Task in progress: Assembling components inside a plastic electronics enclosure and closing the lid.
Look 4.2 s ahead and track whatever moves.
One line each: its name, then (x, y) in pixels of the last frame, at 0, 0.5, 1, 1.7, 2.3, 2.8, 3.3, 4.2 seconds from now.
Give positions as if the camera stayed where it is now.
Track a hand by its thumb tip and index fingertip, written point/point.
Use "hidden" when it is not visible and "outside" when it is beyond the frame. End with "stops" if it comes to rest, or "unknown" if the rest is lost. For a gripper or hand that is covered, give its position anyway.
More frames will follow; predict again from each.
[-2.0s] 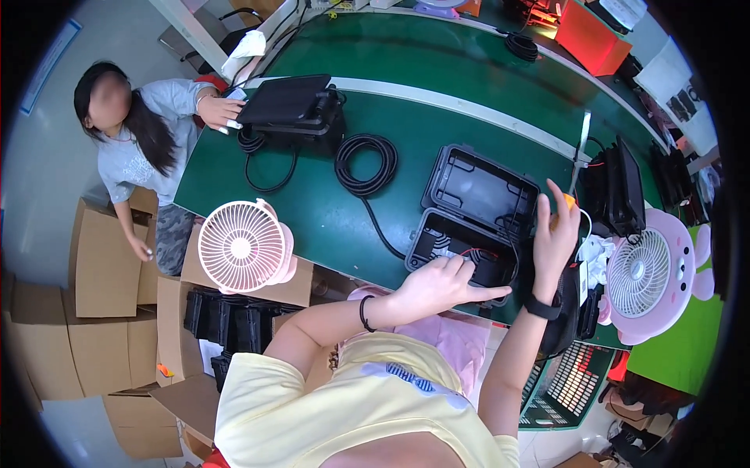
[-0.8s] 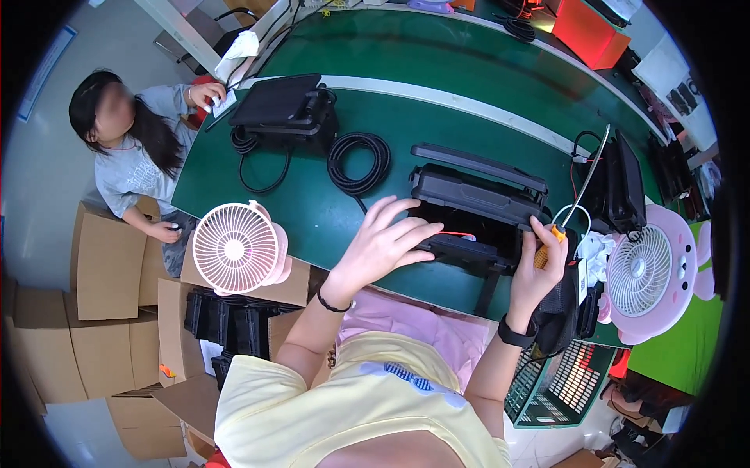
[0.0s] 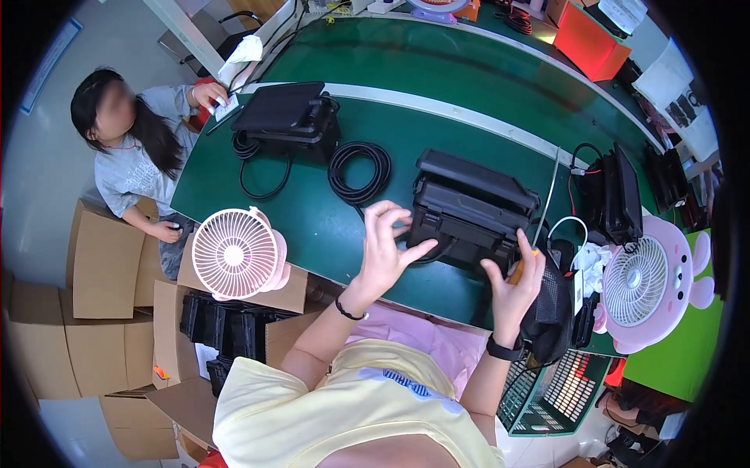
black plastic enclosure with hinged lid: (471, 213) (472, 213) (472, 210) (462, 209) (465, 210) (466, 205) stops
yellow-handled screwdriver: (534, 246) (528, 247) (534, 252) (533, 225) (543, 216) (551, 215) (522, 221) (519, 212)
left hand: (433, 242)/(411, 211) (434, 225)/(427, 208) (438, 221)/(419, 190) (431, 210)/(409, 173) (433, 210)/(409, 173) (436, 200)/(443, 193) (444, 216)/(451, 184) (457, 212)/(468, 188)
right hand: (488, 256)/(520, 233) (482, 258)/(519, 232) (484, 256)/(510, 252) (496, 238)/(514, 217) (515, 227)/(517, 221) (515, 225)/(516, 223) (487, 237)/(511, 210) (477, 239)/(509, 204)

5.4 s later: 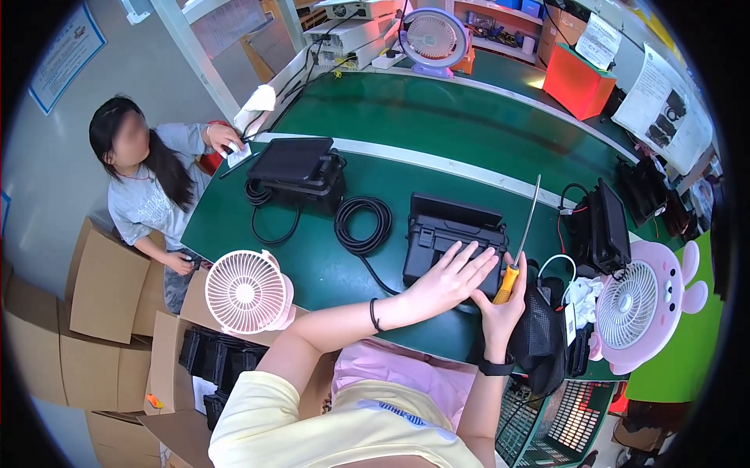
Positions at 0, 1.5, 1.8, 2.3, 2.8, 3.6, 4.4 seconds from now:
black plastic enclosure with hinged lid: (455, 246) (446, 227) (446, 226) (446, 226) (445, 226) (444, 224) (457, 272)
yellow-handled screwdriver: (516, 262) (473, 308) (464, 310) (456, 309) (453, 308) (497, 302) (518, 306)
left hand: (467, 282)/(493, 256) (425, 215)/(433, 207) unknown
right hand: (468, 286)/(523, 252) (476, 328)/(479, 309) (464, 329)/(466, 308) (457, 336)/(463, 310) (453, 335)/(461, 306) (493, 314)/(500, 294) (497, 314)/(509, 299)

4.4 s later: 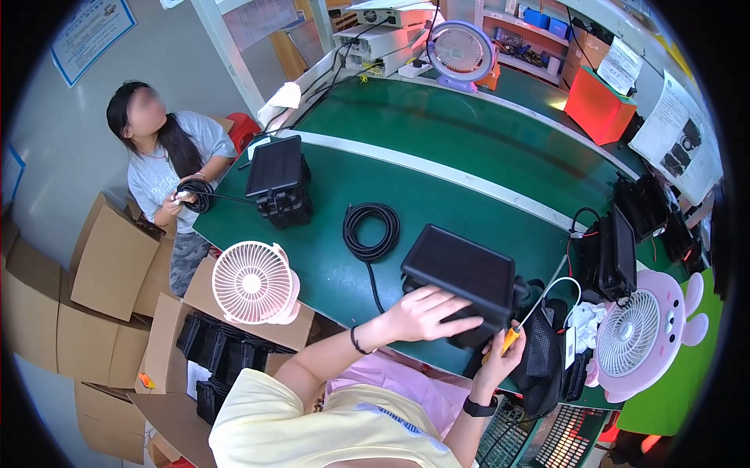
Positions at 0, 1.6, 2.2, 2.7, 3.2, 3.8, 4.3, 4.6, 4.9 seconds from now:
black plastic enclosure with hinged lid: (463, 283) (391, 180) (382, 165) (375, 161) stops
black plastic enclosure with hinged lid: (606, 255) (606, 255) (606, 255) (608, 254) (606, 254) (553, 222) (485, 250) (475, 277) (473, 281)
yellow-handled screwdriver: (520, 324) (500, 317) (530, 330) (617, 269) (614, 264) (579, 228) (595, 270) (572, 249) (560, 251)
coiled black cable: (371, 230) (341, 205) stops
coiled black cable: hidden hidden hidden hidden hidden hidden (443, 289) (431, 321) (360, 246)
left hand: (454, 317)/(480, 314) (426, 210)/(428, 167) (399, 185)/(393, 160) (460, 335)/(472, 320) (490, 360)/(508, 344) (483, 342)/(496, 331) (442, 314)/(454, 276) (420, 348)/(428, 318) (377, 275)/(367, 258)
right hand: (498, 330)/(512, 316) (486, 327)/(498, 321) (510, 334)/(524, 325) (603, 282)/(622, 278) (606, 276)/(623, 272) (577, 237)/(587, 235) (547, 262)/(569, 274) (542, 255)/(556, 260) (543, 262)/(548, 260)

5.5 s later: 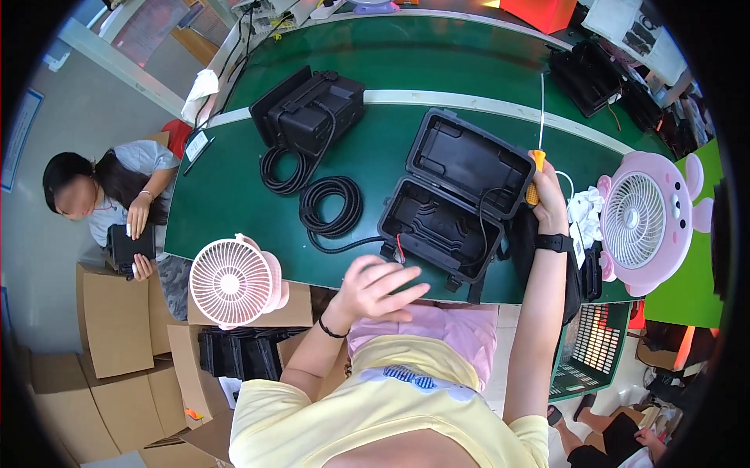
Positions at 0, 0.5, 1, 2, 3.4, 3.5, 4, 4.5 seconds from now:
black plastic enclosure with hinged lid: (457, 199) (456, 196) (461, 189) (456, 195) (442, 219) (443, 218) (433, 221) (433, 220)
yellow-handled screwdriver: (540, 149) (541, 147) (543, 146) (551, 154) (538, 187) (535, 190) (524, 200) (519, 204)
left hand: (418, 302)/(422, 282) (387, 255)/(410, 252) (406, 263)/(393, 245) (432, 277)/(478, 242) (455, 273)/(456, 239) (448, 272)/(452, 238) (403, 245)/(381, 227) (412, 242)/(385, 227)
right hand: (522, 157)/(524, 155) (524, 158)/(525, 153) (527, 159)/(527, 153) (528, 157)/(536, 167) (496, 200)/(521, 206) (494, 201)/(519, 208) (481, 214)/(506, 217) (486, 214)/(509, 220)

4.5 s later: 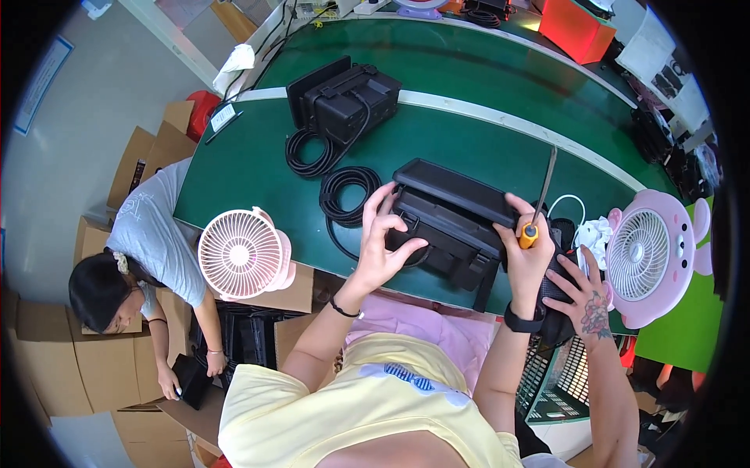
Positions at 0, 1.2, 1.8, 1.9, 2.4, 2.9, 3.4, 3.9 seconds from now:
black plastic enclosure with hinged lid: (450, 222) (446, 210) (437, 210) (436, 209) (433, 205) (433, 205) (424, 205) (425, 204)
yellow-handled screwdriver: (533, 220) (519, 251) (490, 236) (487, 237) (489, 227) (490, 233) (559, 325) (574, 312)
left hand: (426, 241)/(404, 222) (421, 238)/(396, 226) (384, 224)/(371, 176) (388, 220)/(370, 177) (389, 208)/(365, 172) (388, 211)/(364, 174) stops
right hand: (500, 224)/(522, 234) (480, 245)/(497, 258) (462, 246)/(486, 243) (463, 244)/(486, 241) (466, 234)/(484, 234) (468, 238)/(483, 234) (553, 293)/(549, 305) (569, 301)/(562, 301)

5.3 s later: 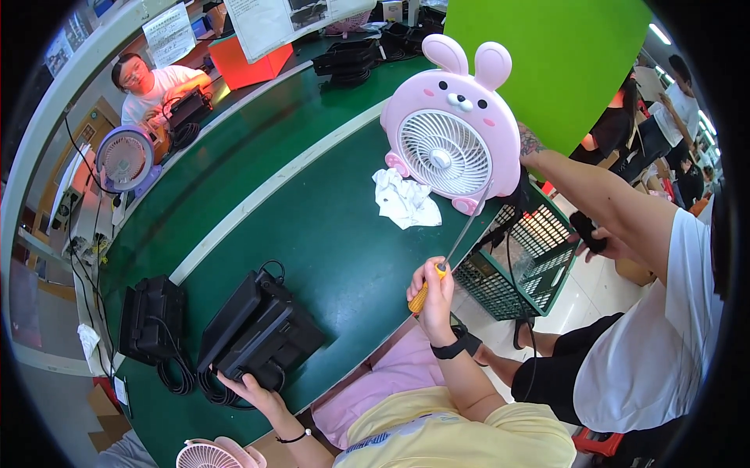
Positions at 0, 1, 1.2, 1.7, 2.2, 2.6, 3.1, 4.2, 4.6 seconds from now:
yellow-handled screwdriver: (445, 263) (438, 264) (436, 264) (384, 270) stops

